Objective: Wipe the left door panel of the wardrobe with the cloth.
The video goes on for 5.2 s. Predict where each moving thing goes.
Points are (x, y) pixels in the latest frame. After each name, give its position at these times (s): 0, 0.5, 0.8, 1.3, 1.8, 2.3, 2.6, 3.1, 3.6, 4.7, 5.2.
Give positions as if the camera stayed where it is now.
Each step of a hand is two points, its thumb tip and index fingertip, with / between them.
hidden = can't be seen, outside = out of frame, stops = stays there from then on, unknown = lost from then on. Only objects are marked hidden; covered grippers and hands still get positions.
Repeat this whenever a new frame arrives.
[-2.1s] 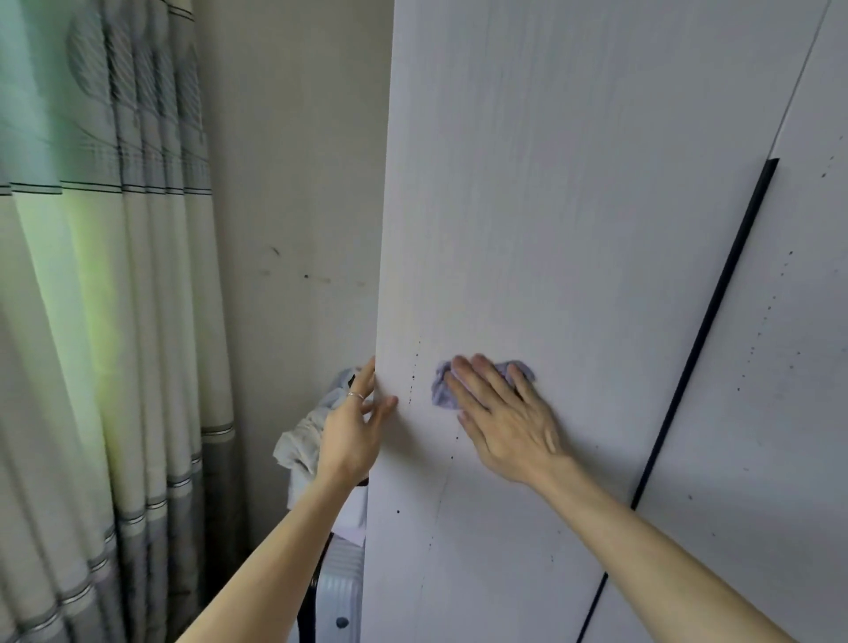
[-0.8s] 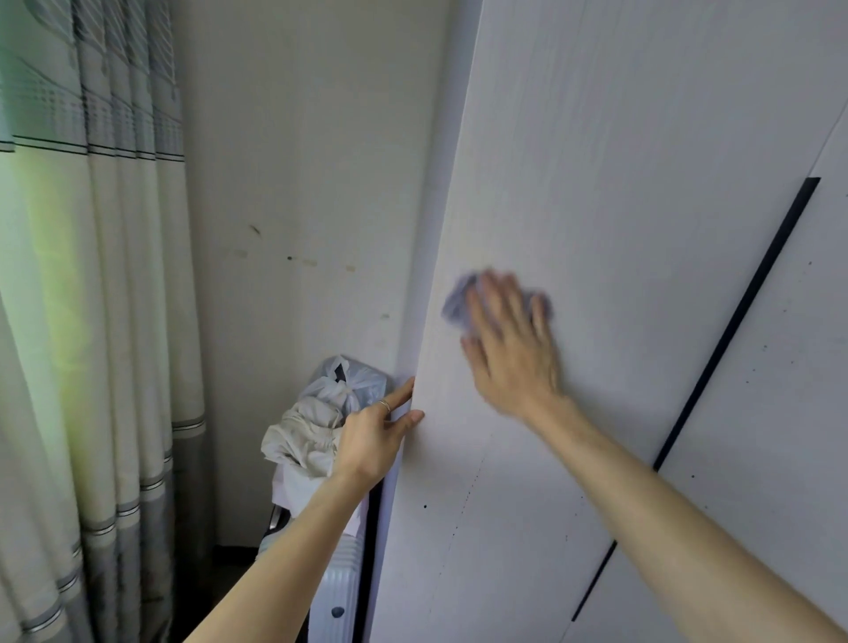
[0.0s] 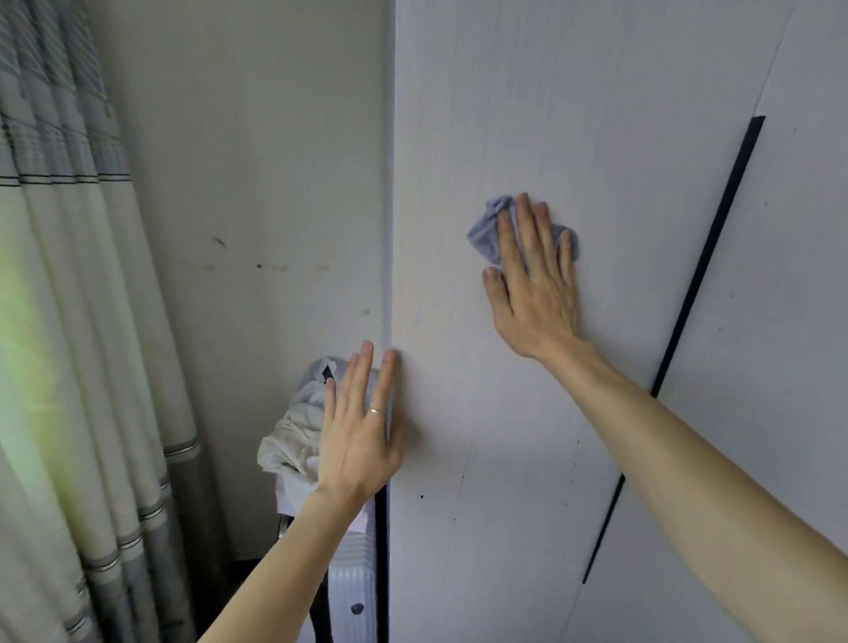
purple cloth: (517, 232) (510, 391) (558, 335) (635, 295) (593, 455) (586, 414) (608, 345) (555, 439) (495, 390) (454, 410) (438, 529)
left hand: (388, 424)/(386, 354) (421, 413)/(414, 366) (431, 412)/(415, 364) (505, 412)/(498, 359) (508, 413)/(499, 360) (507, 414)/(498, 360) (508, 415)/(497, 360) (495, 422)/(498, 368) (408, 471)/(392, 443) (386, 532)/(388, 500) (387, 542)/(390, 522)
right hand: (498, 265)/(515, 212) (495, 413)/(492, 372) (531, 362)/(553, 319) (617, 318)/(640, 280) (571, 465)/(593, 429) (559, 434)/(584, 394) (585, 369)/(600, 326) (539, 465)/(541, 425) (477, 418)/(482, 375) (441, 434)/(436, 396) (433, 551)/(417, 525)

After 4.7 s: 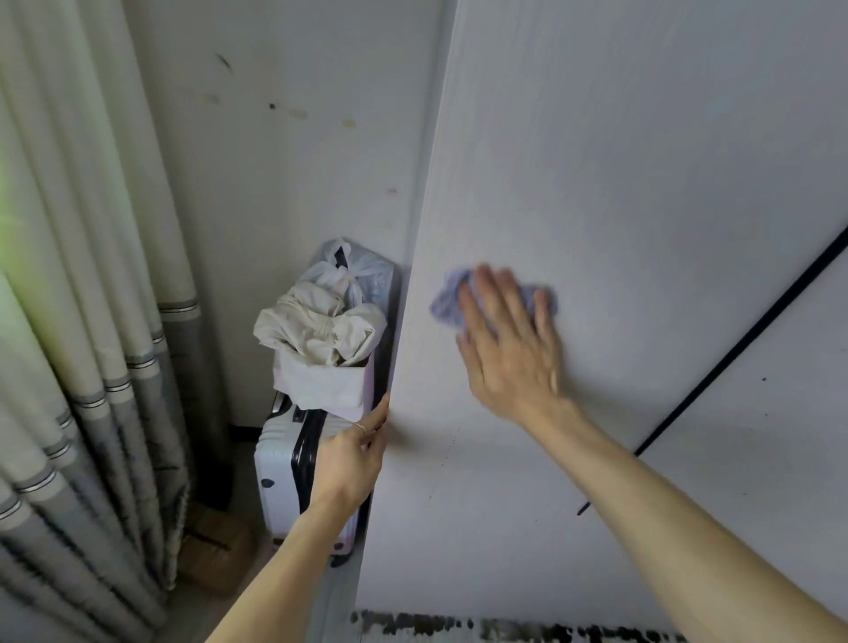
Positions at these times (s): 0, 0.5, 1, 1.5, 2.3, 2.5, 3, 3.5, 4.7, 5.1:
purple cloth: (490, 301) (437, 435) (521, 350) (466, 467) (547, 477) (625, 408) (551, 495) (559, 487) (463, 430) (422, 494)
left hand: (380, 428)/(388, 395) (380, 438)/(387, 418) (391, 447)/(380, 419) (406, 466)/(392, 439) (506, 461)/(502, 423) (507, 462)/(502, 421) (507, 461)/(501, 418) (504, 457)/(500, 421) (379, 506)/(376, 481) (377, 507)/(374, 479)
right hand: (466, 328)/(470, 278) (427, 456)/(415, 427) (498, 370)/(517, 326) (455, 483)/(453, 456) (531, 489)/(548, 462) (605, 421)/(643, 396) (533, 504)/(558, 482) (540, 496)/(566, 474) (441, 441)/(460, 412) (411, 507)/(408, 484)

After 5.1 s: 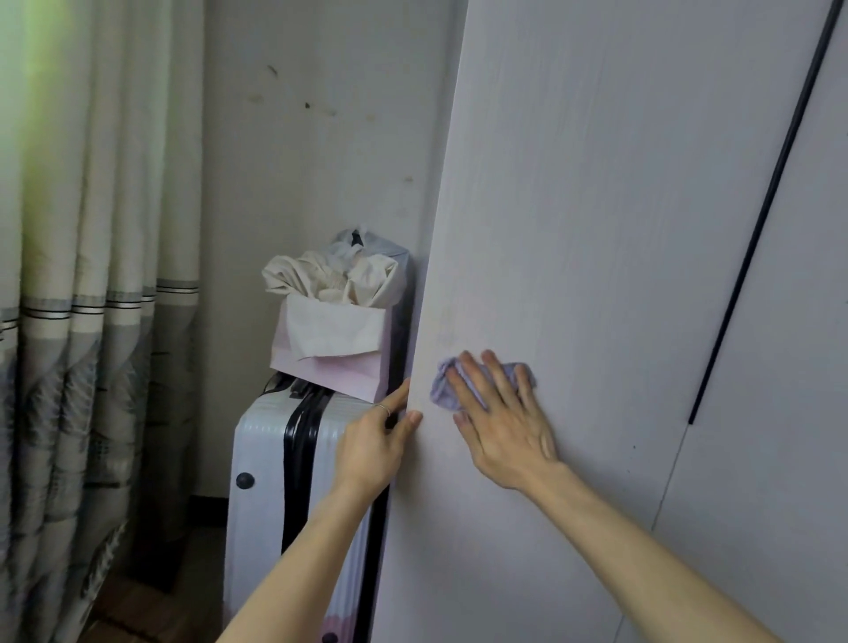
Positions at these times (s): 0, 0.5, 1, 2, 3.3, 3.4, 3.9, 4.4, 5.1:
purple cloth: (478, 381) (456, 373) (552, 249) (593, 433) (639, 422) (628, 460) (607, 443) (511, 499) (397, 570)
left hand: (416, 409)/(409, 375) (406, 446)/(404, 411) (409, 451)/(399, 426) (511, 505)/(471, 417) (514, 503)/(478, 435) (506, 516)/(474, 454) (488, 530)/(469, 478) (432, 572)/(409, 507) (374, 603)/(386, 572)
right hand: (463, 412)/(458, 361) (437, 403)/(437, 354) (530, 277)/(548, 231) (571, 453)/(598, 411) (638, 434)/(627, 407) (634, 466)/(615, 441) (611, 452)/(610, 428) (511, 508)/(493, 487) (415, 583)/(384, 563)

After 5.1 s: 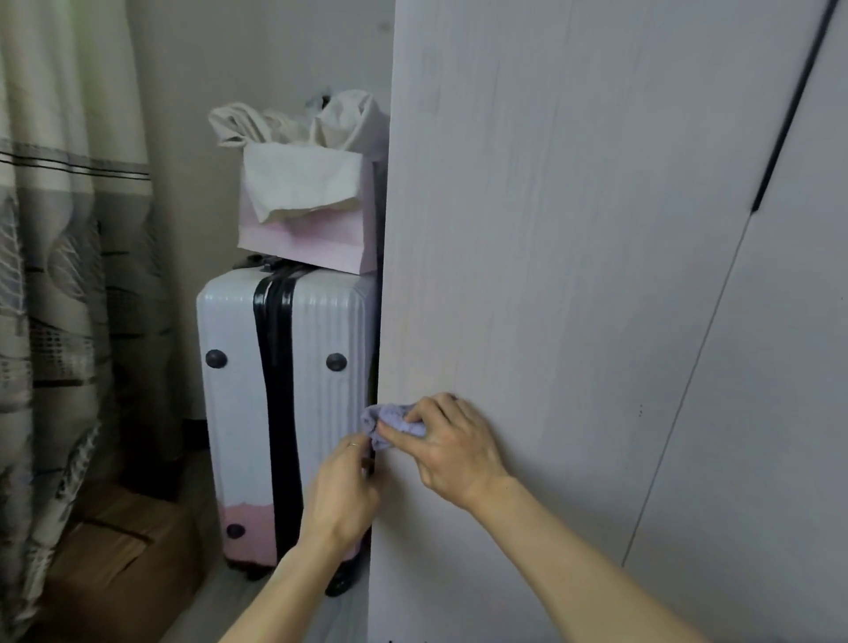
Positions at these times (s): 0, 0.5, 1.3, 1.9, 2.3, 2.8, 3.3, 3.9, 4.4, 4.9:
purple cloth: (395, 424) (637, 383) (670, 452) (510, 485) (582, 496) (507, 507) (456, 539) (595, 557) (473, 568) (497, 592)
left hand: (371, 466)/(383, 433) (475, 494)/(482, 407) (431, 484)/(426, 397) (389, 465)/(375, 426) (389, 465)/(376, 451) (351, 512)/(370, 473) (379, 534)/(375, 483) (365, 542)/(373, 490) (366, 524)/(370, 504) (373, 541)/(365, 509)
right hand: (417, 438)/(378, 417) (641, 399)/(654, 373) (668, 456)/(680, 447) (512, 489)/(516, 472) (577, 495)/(591, 489) (509, 515)/(513, 498) (462, 552)/(459, 532) (591, 565)/(600, 549) (481, 583)/(477, 565) (497, 606)/(501, 584)

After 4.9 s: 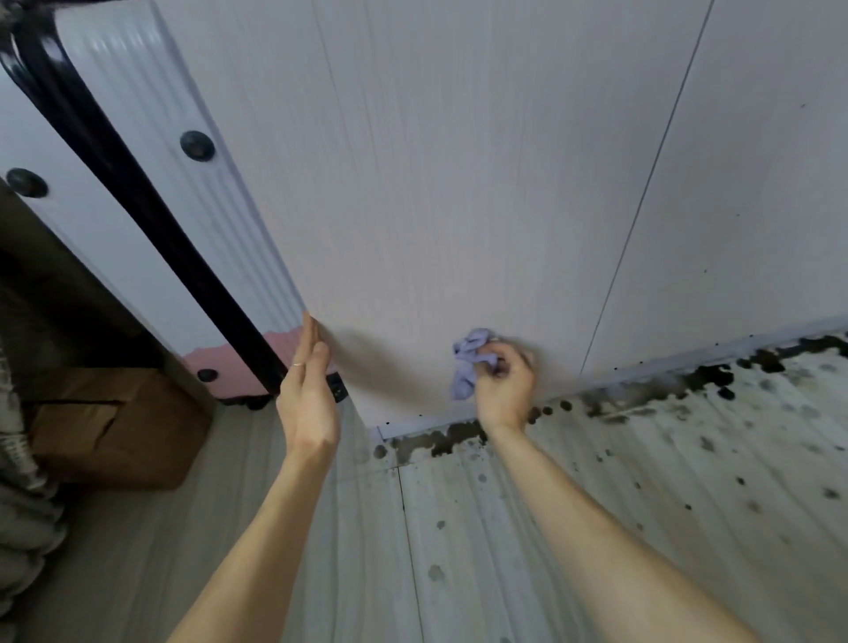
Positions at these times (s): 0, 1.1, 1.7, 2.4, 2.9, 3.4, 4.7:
purple cloth: (474, 359) (435, 382) (561, 380) (430, 416) (402, 426) (541, 394) (519, 406)
left hand: (317, 344)/(304, 317) (358, 405)/(321, 345) (381, 405)/(332, 348) (327, 419)/(338, 352) (332, 424)/(332, 352) (368, 407)/(338, 345) (376, 426)/(335, 358)
right hand: (478, 372)/(476, 352) (455, 399)/(436, 382) (564, 386)/(568, 374) (429, 424)/(437, 411) (409, 432)/(409, 416) (540, 396)/(543, 386) (521, 406)/(517, 403)

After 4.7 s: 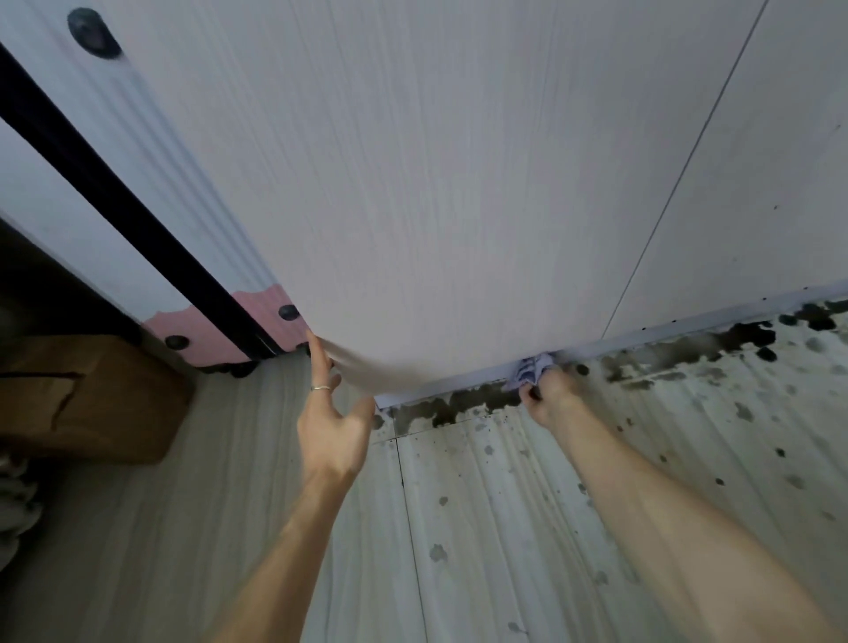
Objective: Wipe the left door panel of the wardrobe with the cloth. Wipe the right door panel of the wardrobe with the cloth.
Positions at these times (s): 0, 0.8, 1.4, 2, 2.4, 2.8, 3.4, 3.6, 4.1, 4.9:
purple cloth: (530, 373) (390, 429) (500, 385) hidden hidden hidden hidden hidden hidden hidden
left hand: (364, 403)/(311, 324) (315, 409)/(318, 323) (448, 390)/(446, 380) unknown
right hand: (532, 373)/(529, 370) (393, 417)/(383, 424) (493, 377)/(479, 375) unknown

